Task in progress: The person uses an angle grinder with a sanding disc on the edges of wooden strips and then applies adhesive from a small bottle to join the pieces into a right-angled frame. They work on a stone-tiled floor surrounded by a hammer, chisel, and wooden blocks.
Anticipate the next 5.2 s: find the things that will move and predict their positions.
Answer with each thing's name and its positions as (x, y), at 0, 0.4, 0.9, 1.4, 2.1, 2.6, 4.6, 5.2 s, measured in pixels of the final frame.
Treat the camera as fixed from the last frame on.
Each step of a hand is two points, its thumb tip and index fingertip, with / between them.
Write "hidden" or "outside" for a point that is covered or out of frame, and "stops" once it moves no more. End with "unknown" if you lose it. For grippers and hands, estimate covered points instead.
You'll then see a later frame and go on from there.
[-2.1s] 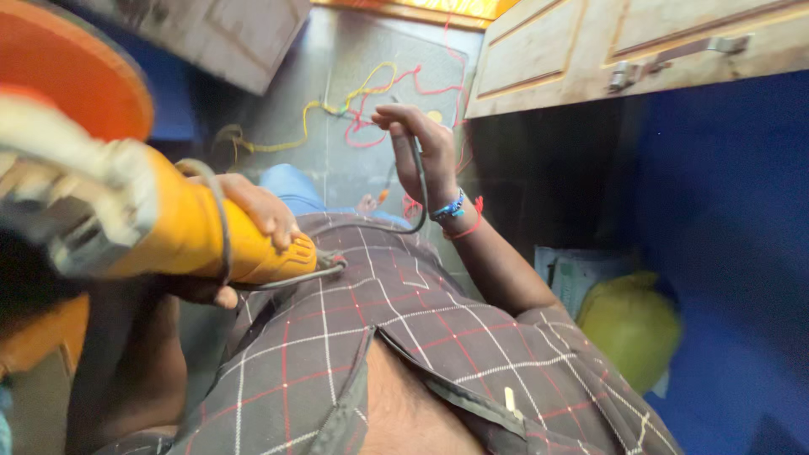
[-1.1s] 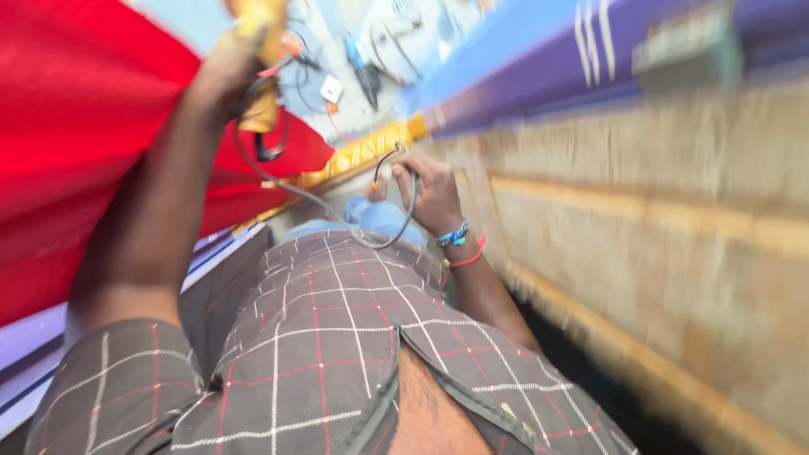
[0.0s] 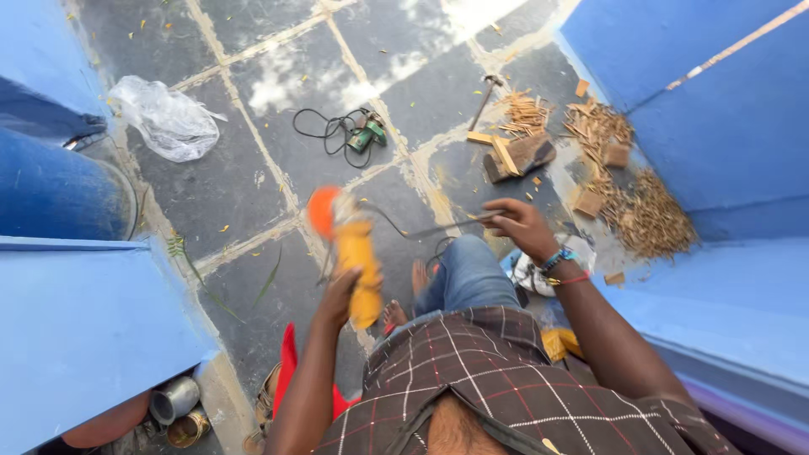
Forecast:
yellow angle grinder with sanding disc: (355, 257) (443, 155) (504, 96) (523, 67) (535, 85) (633, 105) hidden (663, 310)
left hand: (356, 269)/(364, 256) (422, 190)/(424, 156) (275, 94)/(268, 100) (300, 98)/(272, 96) (306, 150)/(273, 152) (352, 137)/(349, 129) (527, 201)/(542, 193) (485, 256)/(486, 252)
right hand: (495, 221)/(487, 211) (449, 153)/(444, 138) (509, 87)/(505, 80) (522, 56)/(527, 51) (526, 82)/(542, 69) (659, 86)/(659, 94) unknown

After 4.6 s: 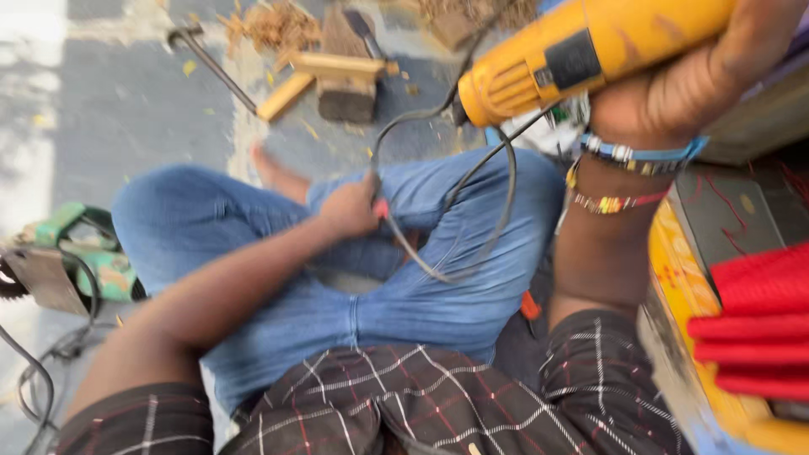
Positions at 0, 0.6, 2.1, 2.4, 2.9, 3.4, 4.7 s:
yellow angle grinder with sanding disc: hidden (638, 137) (476, 197) (457, 182) (374, 170) (304, 175) hidden
left hand: (384, 200)/(378, 175) (437, 282)/(430, 276) (116, 211)/(111, 211) (126, 170)/(132, 155) (396, 196)/(400, 178) (320, 204)/(337, 181) (169, 191)/(164, 173)

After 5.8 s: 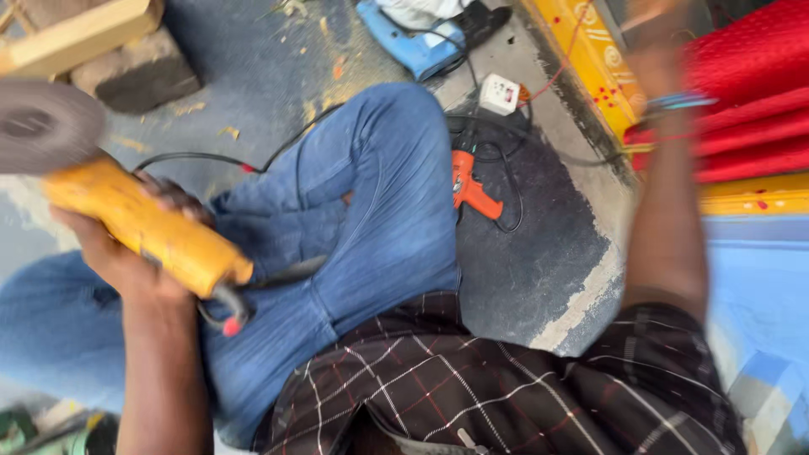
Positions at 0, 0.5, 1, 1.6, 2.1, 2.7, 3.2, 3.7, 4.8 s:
yellow angle grinder with sanding disc: (126, 212) (128, 157) (150, 159) (150, 162) (142, 165) (177, 149) (222, 111) outside outside
left hand: (47, 228)/(126, 202) (109, 182)/(142, 154) (139, 175)/(169, 157) (133, 172)/(164, 163) (126, 177)/(155, 164) (171, 151)/(201, 124) (238, 223)/(242, 192) outside (508, 334)/(525, 330)
right hand: (597, 71)/(596, 75) (529, 87)/(525, 84) (529, 86)/(527, 83) (529, 90)/(525, 85) (533, 94)/(529, 90) (414, 98)/(415, 104) (246, 144)/(210, 133) outside outside

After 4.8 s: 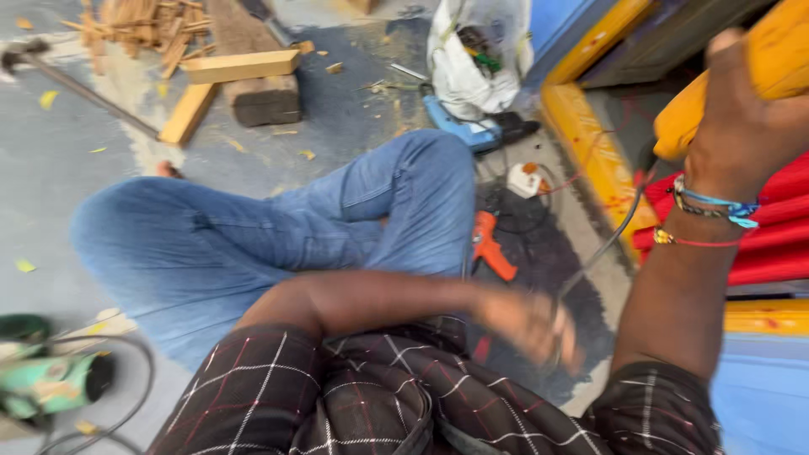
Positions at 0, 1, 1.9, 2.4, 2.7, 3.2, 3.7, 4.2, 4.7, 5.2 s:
yellow angle grinder with sanding disc: (752, 76) (377, 94) (390, 77) (375, 80) (372, 84) (373, 88) (372, 86) (365, 110) (357, 118) (358, 124)
mitred wooden strip: (240, 66) (240, 66) (240, 66) (240, 66) (240, 66) (240, 66) (240, 66) (282, 99) (302, 104) (305, 94)
dark flat chisel: (269, 23) (251, 31) (349, 52) stops
left hand: (545, 349)/(560, 353) (305, 68)/(283, 58) (388, 145)/(365, 83) (373, 153)/(354, 82) (361, 150)/(357, 89) (364, 151)/(354, 91) (360, 148)/(353, 92) (268, 95)/(261, 77) (295, 100)/(290, 74) (292, 96)/(288, 69)
right hand: (725, 42)/(755, 32) (379, 83)/(371, 94) (385, 68)/(378, 71) (378, 64)/(368, 77) (376, 74)/(364, 87) (375, 69)/(364, 83) (375, 70)/(366, 84) (358, 94)/(355, 103) (352, 103)/(348, 121) (349, 109)/(348, 125)

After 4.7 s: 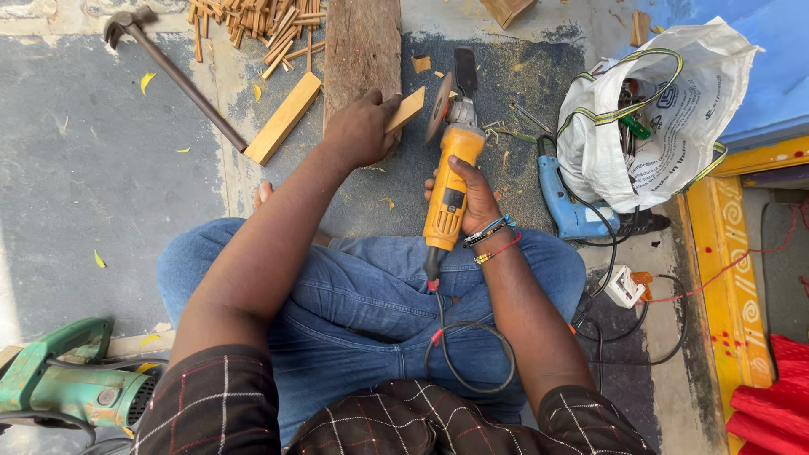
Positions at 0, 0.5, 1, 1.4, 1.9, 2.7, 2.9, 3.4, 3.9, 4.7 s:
yellow angle grinder with sanding disc: (453, 174) (452, 181) (447, 184) (447, 177) (448, 175) (463, 170) (465, 167) (472, 162) (475, 168) (468, 172)
mitred wooden strip: (389, 118) (395, 111) (398, 112) (400, 114) (399, 116) (408, 108) (406, 112) (372, 95) (360, 112) (360, 112)
left hand: (392, 133)/(393, 98) (389, 129)/(394, 94) (388, 128)/(393, 94) (390, 132)/(397, 97) (392, 135)/(399, 98) (395, 121)/(415, 89) (395, 121)/(415, 96) (364, 103)/(377, 77) (446, 240)/(472, 179) (448, 246)/(470, 186)
right hand: (455, 161)/(440, 170) (450, 165)/(438, 173) (444, 167)/(432, 177) (445, 159)/(432, 171) (446, 155)/(434, 168) (461, 153)/(448, 162) (464, 150)/(454, 155) (474, 144)/(472, 135) (483, 147)/(477, 134) (466, 151)/(472, 145)

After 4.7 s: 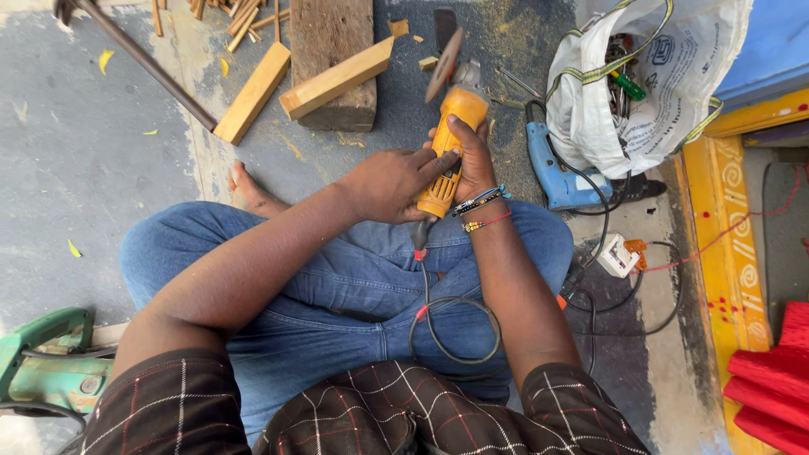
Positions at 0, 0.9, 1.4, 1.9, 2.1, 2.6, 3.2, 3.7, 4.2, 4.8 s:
yellow angle grinder with sanding disc: (453, 139) (438, 137) (432, 141) (432, 142) (432, 142) (430, 147) (434, 137) (435, 151) (440, 147) (444, 139)
mitred wooden strip: (338, 78) (361, 55) (374, 73) (380, 68) (380, 69) (378, 66) (382, 68) (380, 46) (352, 59) (336, 45)
left hand: (434, 217)/(454, 154) (361, 79)/(360, 41) (364, 86)/(372, 54) (367, 85)/(373, 54) (365, 88)/(374, 56) (365, 85)/(372, 54) (367, 91)/(377, 58) (359, 70)/(365, 36) (367, 54)/(366, 46) (346, 49)/(368, 50)
right hand: (451, 116)/(458, 110) (433, 121)/(432, 117) (428, 123)/(430, 117) (427, 124)/(430, 116) (427, 121)/(429, 113) (423, 128)/(424, 124) (428, 117)/(423, 119) (432, 128)/(424, 132) (437, 126)/(430, 126) (444, 119)/(434, 120)

